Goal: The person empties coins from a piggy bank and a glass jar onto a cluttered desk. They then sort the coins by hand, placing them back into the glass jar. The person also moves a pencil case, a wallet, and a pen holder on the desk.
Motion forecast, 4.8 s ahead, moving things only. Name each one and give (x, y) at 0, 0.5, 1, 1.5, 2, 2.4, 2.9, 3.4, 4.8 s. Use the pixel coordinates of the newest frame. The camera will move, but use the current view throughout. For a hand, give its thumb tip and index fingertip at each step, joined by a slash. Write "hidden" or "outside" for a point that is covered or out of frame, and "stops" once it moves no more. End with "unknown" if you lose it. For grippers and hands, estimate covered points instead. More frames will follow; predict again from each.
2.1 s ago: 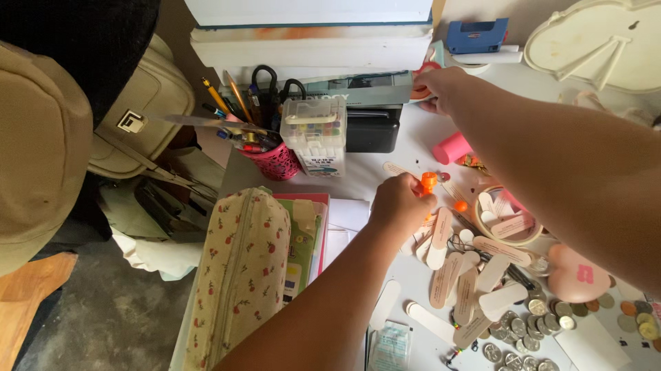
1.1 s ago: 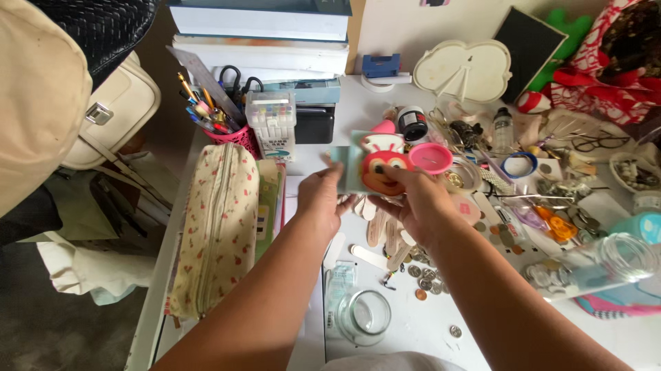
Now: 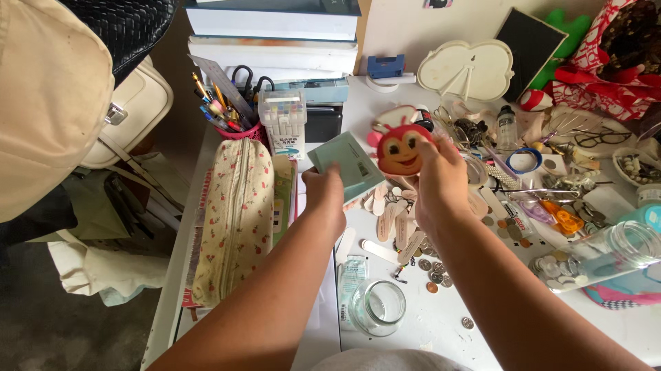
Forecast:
red bee mascot face cutout: (403, 144) (357, 153) (347, 136) (329, 127) hidden hidden hidden hidden hidden
pale teal card: (346, 167) (330, 155) (358, 120) (333, 111) (307, 118) (308, 119) hidden hidden hidden
clear plastic marker case: (283, 123) (283, 123) (283, 123) (273, 112) (277, 117) (277, 114) (272, 117) stops
left hand: (335, 163)/(326, 169) (354, 150)/(344, 159) (335, 125)/(289, 145) (304, 119)/(259, 130) (302, 126)/(266, 136) (299, 126)/(263, 133) (295, 130)/(248, 147) (284, 122)/(273, 160) (290, 130)/(300, 135)
right hand: (422, 140)/(416, 135) (370, 152)/(375, 146) (357, 140)/(369, 122) (335, 127)/(342, 107) (304, 122)/(320, 121) (301, 130)/(314, 139) (303, 136)/(312, 139) (315, 152)/(316, 156) (336, 164)/(329, 164)

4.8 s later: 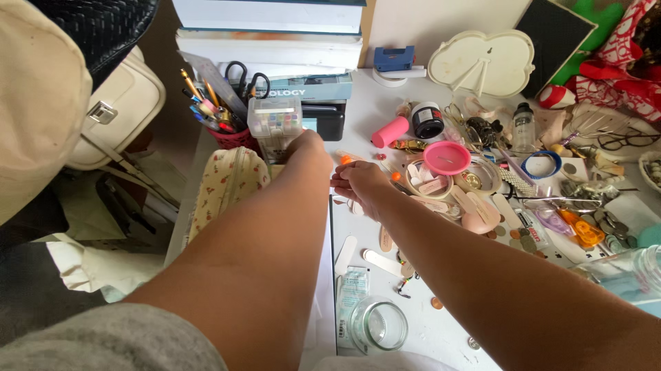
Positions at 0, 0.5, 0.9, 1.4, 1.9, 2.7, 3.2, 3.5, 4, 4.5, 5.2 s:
orange plastic toy: (346, 162) (352, 170) (352, 177) (381, 182) stops
small round glass jar: (379, 325) (379, 325) (379, 325) (379, 325) (379, 325) (375, 329) (414, 299) (456, 329) (462, 332) (464, 339) outside
small teal and pink sachet: (352, 303) (352, 303) (352, 303) (352, 303) (352, 303) (352, 303) (352, 303) (352, 303) (342, 320) (352, 319) (399, 287)
left hand: (295, 133)/(306, 137) (337, 149)/(342, 150) (344, 192)/(348, 181) (349, 209)/(356, 205) (343, 206)/(349, 204) (391, 331)/(378, 303) (413, 286)/(414, 277) (386, 295)/(373, 265) (357, 324)/(352, 266) (352, 297)/(353, 272) (392, 285)/(387, 282)
right hand: (344, 172)/(336, 171) (360, 178)/(353, 176) (356, 218)/(351, 194) (382, 221)/(382, 198) (391, 199)/(385, 175) (417, 253)/(420, 236) (424, 342)/(445, 282) (434, 338)/(458, 298) (437, 338)/(464, 294) (435, 337)/(463, 293) (421, 349)/(435, 304)

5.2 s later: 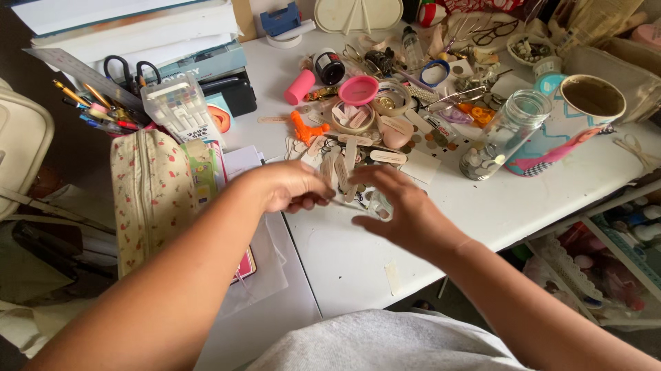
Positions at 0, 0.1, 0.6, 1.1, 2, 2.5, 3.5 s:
small teal and pink sachet: (348, 205) (358, 202) (346, 179) (345, 182) (342, 168) (344, 173) (317, 151)
left hand: (332, 196)/(328, 196) (338, 180)/(333, 183) (317, 156)/(314, 170) (324, 169)/(323, 173) (317, 148)/(316, 150) (323, 145)/(330, 149) (287, 120)/(297, 129)
right hand: (357, 220)/(355, 180) (350, 216)/(351, 188) (356, 177)/(352, 175) (347, 174)/(342, 173) (356, 159)/(348, 163) (343, 146)/(333, 161) (361, 186)/(356, 185)

